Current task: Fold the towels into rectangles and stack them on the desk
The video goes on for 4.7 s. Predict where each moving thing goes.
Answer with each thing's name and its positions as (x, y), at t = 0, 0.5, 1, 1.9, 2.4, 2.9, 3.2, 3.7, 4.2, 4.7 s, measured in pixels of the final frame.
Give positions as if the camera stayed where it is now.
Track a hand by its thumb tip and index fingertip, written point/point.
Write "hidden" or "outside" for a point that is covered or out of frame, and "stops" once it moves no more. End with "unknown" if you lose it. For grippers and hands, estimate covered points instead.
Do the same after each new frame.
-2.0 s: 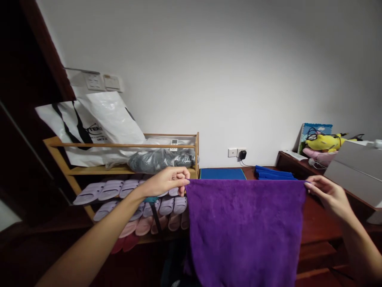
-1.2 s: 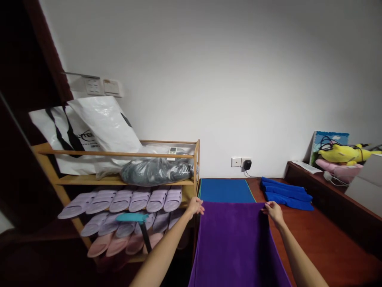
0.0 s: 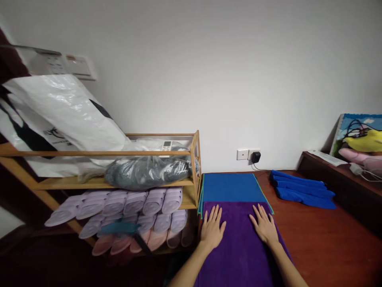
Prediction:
purple towel: (240, 246) (242, 261) (249, 282) (251, 282) outside outside (253, 263) (243, 235) (236, 221) (238, 224)
stack of light blue and green towels: (233, 190) (236, 204) (240, 233) (242, 242) (242, 242) hidden hidden hidden hidden hidden
left hand: (225, 222)/(223, 207) (226, 242)/(224, 223) (223, 277)/(225, 256) (207, 255)/(203, 250) outside (185, 243)/(184, 240) (200, 204)/(194, 210) (208, 185)/(205, 188) unknown
right hand: (250, 217)/(253, 205) (256, 233)/(259, 219) (276, 268)/(272, 250) (293, 257)/(294, 254) outside/(348, 275) (355, 240)/(339, 225) (311, 204)/(304, 199) (280, 191)/(281, 191) (255, 193)/(255, 188) (255, 212)/(258, 203)

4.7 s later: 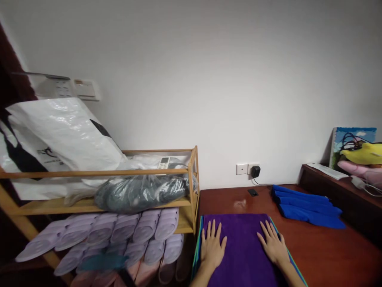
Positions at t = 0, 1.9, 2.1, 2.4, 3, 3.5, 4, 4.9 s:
purple towel: (242, 250) (245, 262) (239, 240) (238, 237) (235, 234) (234, 233) (235, 235) (234, 232)
left hand: (224, 238)/(220, 224) outside/(226, 282) (221, 283)/(223, 258) (220, 275)/(221, 252) (220, 275)/(221, 253) unknown

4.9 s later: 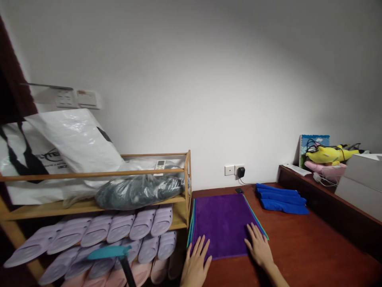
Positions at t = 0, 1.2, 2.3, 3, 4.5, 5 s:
purple towel: (222, 224) (228, 231) (221, 207) (221, 213) stops
royal blue towel: (285, 206) (285, 206) (285, 206) (296, 238) (320, 214) (298, 240)
left hand: (210, 259)/(210, 242) (214, 252)/(213, 236) (207, 238)/(206, 224) (208, 238)/(210, 228) unknown
right hand: (250, 240)/(251, 228) (246, 252)/(246, 236) (260, 212)/(262, 207) (280, 253)/(275, 246) (326, 216)/(325, 209) unknown

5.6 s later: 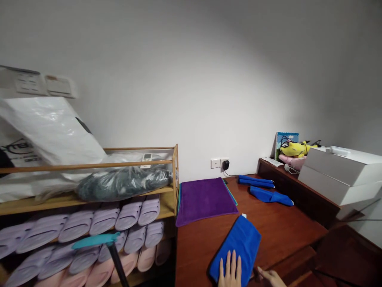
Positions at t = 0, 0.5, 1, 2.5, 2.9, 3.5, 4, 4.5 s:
royal blue towel: (238, 250) (233, 265) (215, 253) (216, 255) (213, 251) (210, 231) (213, 237) (227, 246)
left hand: (239, 270)/(240, 258) outside/(226, 282) (201, 254)/(204, 253) (205, 274)/(202, 258) (184, 242)/(188, 236) (179, 219)/(183, 211) (202, 239)/(201, 225) (204, 238)/(202, 225)
right hand: (258, 260)/(260, 279) (247, 265)/(252, 286) (211, 226)/(209, 231) (244, 246)/(242, 240) (237, 234)/(236, 231) (238, 209)/(238, 204) (231, 232)/(232, 221) (241, 238)/(239, 224)

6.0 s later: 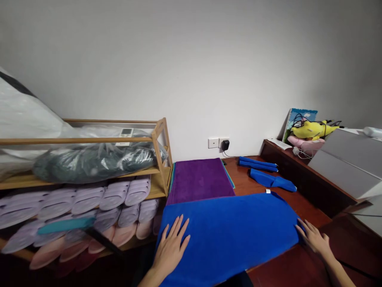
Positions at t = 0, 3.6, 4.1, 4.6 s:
royal blue towel: (227, 235) (235, 224) (233, 226) (267, 256)
left hand: (188, 237)/(190, 220) (226, 190)/(225, 190) (230, 188)/(228, 184) (235, 182)/(234, 181)

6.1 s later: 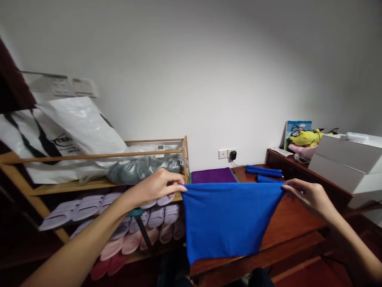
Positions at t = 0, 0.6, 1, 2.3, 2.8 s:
royal blue towel: (228, 221) (224, 237) (222, 226) (219, 216) (219, 214)
left hand: (187, 188)/(182, 193) (190, 205)/(185, 208) (196, 187)/(195, 190) (208, 197)/(207, 190) (210, 205)/(210, 194)
right hand: (284, 189)/(284, 189) (258, 188)/(258, 193) (245, 184)/(246, 186) (227, 196)/(228, 189) (224, 199)/(226, 191)

